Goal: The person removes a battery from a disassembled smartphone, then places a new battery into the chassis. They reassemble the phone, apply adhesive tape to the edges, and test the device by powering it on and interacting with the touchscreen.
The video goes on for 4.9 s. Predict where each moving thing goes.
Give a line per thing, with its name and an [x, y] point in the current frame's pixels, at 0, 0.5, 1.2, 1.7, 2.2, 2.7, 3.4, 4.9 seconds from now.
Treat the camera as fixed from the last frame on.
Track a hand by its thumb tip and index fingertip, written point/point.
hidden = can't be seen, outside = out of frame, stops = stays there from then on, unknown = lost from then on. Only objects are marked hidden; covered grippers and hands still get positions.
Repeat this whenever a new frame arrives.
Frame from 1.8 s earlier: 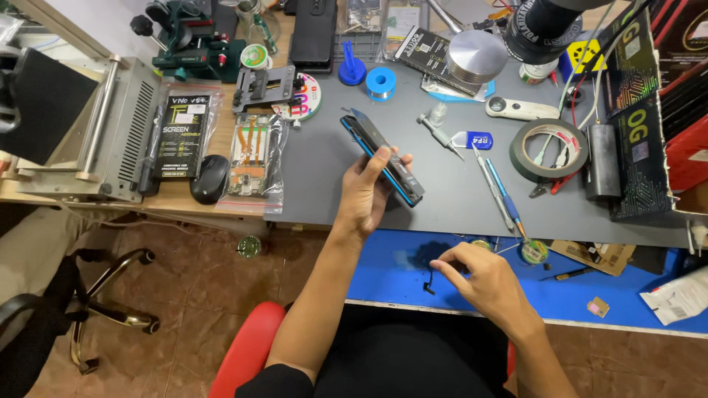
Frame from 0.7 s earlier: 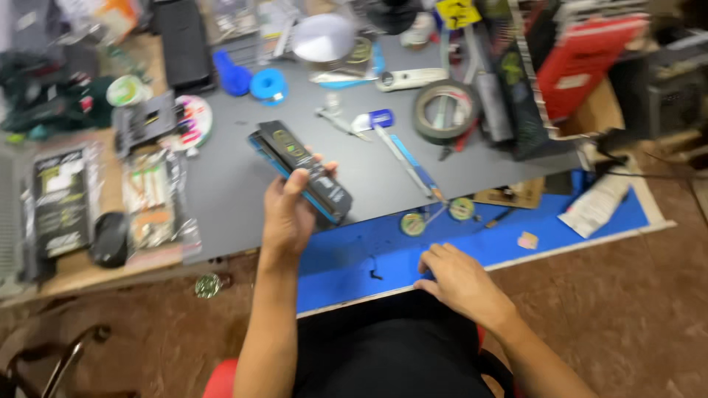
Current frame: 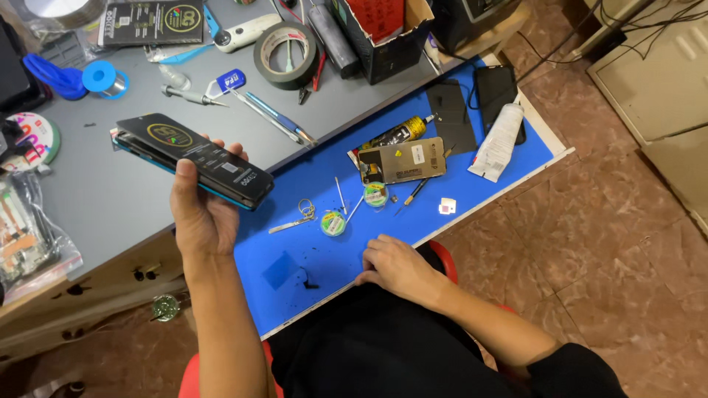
blue smartphone with black screen: [194, 161] [197, 196] [150, 177] [30, 221] outside outside outside [191, 153]
yellow and black glue tube: [395, 135] [384, 148] [391, 133] outside outside outside outside hidden
blue-lined drawer: [398, 205] [397, 196] [397, 196] [397, 196] [397, 196] [397, 196] [397, 196] [400, 187]
left hand: [184, 161]/[207, 140] [188, 195]/[205, 174] [143, 174]/[165, 162] [78, 193]/[92, 185] outside outside outside [172, 145]/[195, 131]
right hand: [356, 284]/[373, 272] [406, 148]/[396, 136] [437, 123]/[428, 104] outside outside outside outside [462, 212]/[461, 221]

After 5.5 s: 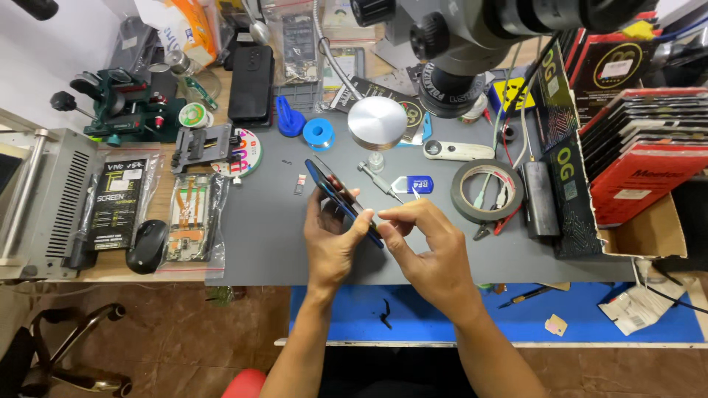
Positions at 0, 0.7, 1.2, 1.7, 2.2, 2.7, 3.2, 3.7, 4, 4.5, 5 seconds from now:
blue smartphone with black screen: [344, 202] [340, 208] [319, 199] [317, 200] [305, 204] [297, 202] [300, 204] [326, 227] [321, 218] [316, 218] [304, 222]
left hand: [374, 215]/[335, 182] [368, 223]/[311, 191] [367, 212]/[307, 185] [365, 215]/[314, 190] [330, 199]/[305, 189] [331, 202]/[297, 188] [316, 201]/[292, 190] [339, 230]/[336, 215] [327, 221]/[331, 211] [301, 195]/[309, 187] [286, 209]/[290, 188]
right hand: [380, 225]/[381, 214] [350, 226]/[354, 218] [344, 222]/[349, 214] [325, 211]/[325, 210] [332, 227]/[333, 221] [329, 222]/[329, 220] [346, 225]/[344, 224] [369, 221]/[343, 227] [346, 243]/[338, 218] [346, 254]/[340, 212] [336, 257]/[328, 210]

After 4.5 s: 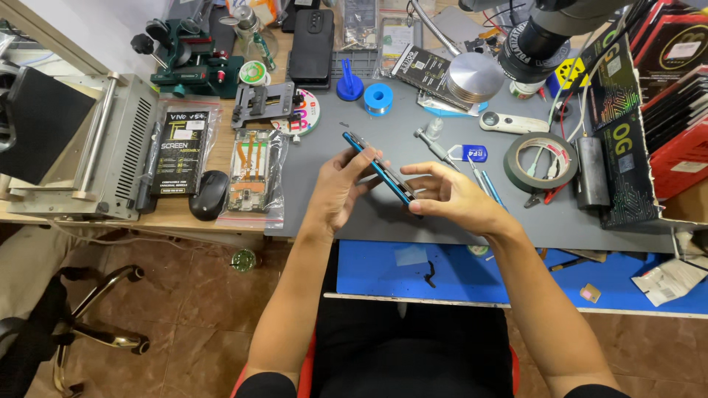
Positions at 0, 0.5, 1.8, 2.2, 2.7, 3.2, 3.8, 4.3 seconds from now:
blue smartphone with black screen: [382, 174] [374, 175] [353, 162] [350, 173] [351, 178] [367, 183] [362, 189] [398, 204]
left hand: [373, 149]/[373, 145] [362, 160]/[357, 144] [341, 164]/[319, 145] [305, 163]/[334, 148] [311, 168]/[334, 142] [348, 186]/[345, 148] [344, 198]/[330, 153] [364, 227]/[369, 199]
right hand: [413, 208]/[404, 171] [408, 208]/[397, 166] [391, 173]/[392, 164] [408, 188]/[410, 182] [424, 195]/[429, 183] [394, 210]/[389, 184] [422, 185]/[424, 142] [416, 181]/[413, 167]

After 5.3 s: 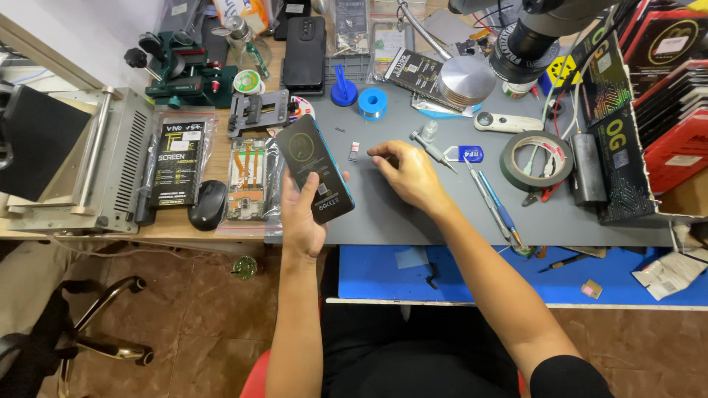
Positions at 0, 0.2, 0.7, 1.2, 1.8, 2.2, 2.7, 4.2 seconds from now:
blue smartphone with black screen: [314, 169] [317, 178] [374, 174] stops
left hand: [315, 172]/[300, 151] [315, 182]/[308, 165] [378, 175]/[353, 140] [386, 180]/[354, 143] stops
right hand: [374, 160]/[371, 153] [361, 150]/[354, 149] [399, 174]/[378, 147] [404, 172]/[384, 151] [400, 176]/[382, 152] stops

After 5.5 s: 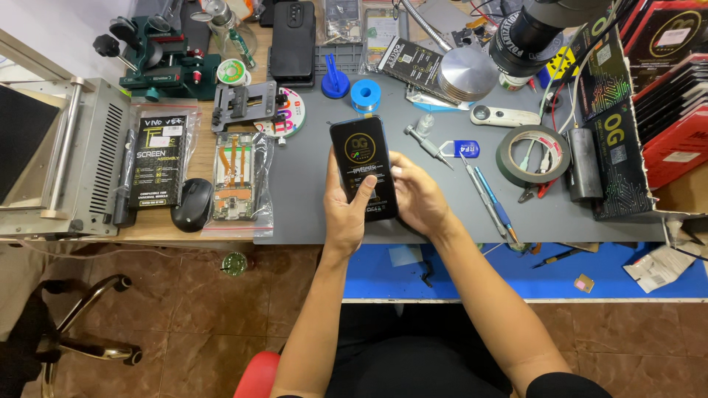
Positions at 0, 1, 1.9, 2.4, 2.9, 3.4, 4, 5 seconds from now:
left hand: [371, 176]/[333, 140] [367, 176]/[368, 162] [374, 180]/[371, 164] [371, 182]/[372, 165] [372, 181]/[372, 163] [372, 181]/[372, 162] [370, 181]/[372, 165] [371, 177]/[368, 159]
right hand: [392, 170]/[372, 153] [380, 187]/[376, 170] [385, 181]/[384, 169] [384, 185]/[381, 173] [385, 188]/[381, 174] [383, 188]/[380, 175] [384, 188]/[380, 177] [380, 180]/[380, 165]

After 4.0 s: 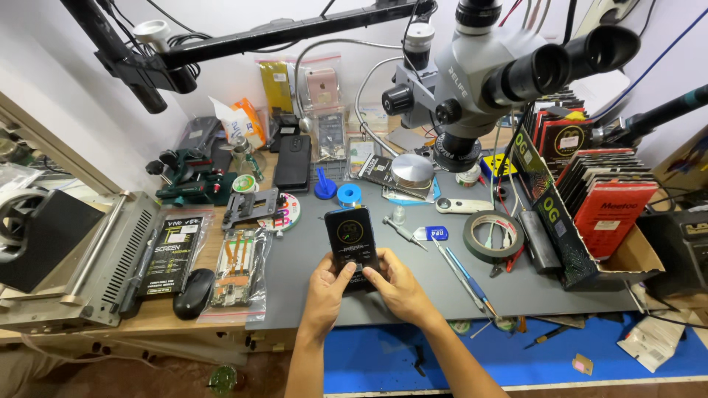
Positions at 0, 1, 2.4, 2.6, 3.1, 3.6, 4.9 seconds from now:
right hand: [366, 269]/[363, 261] [365, 266]/[364, 253] [364, 269]/[362, 255] [363, 271]/[361, 257] [365, 273]/[362, 260] [378, 267]/[366, 267] [384, 264]/[370, 264]

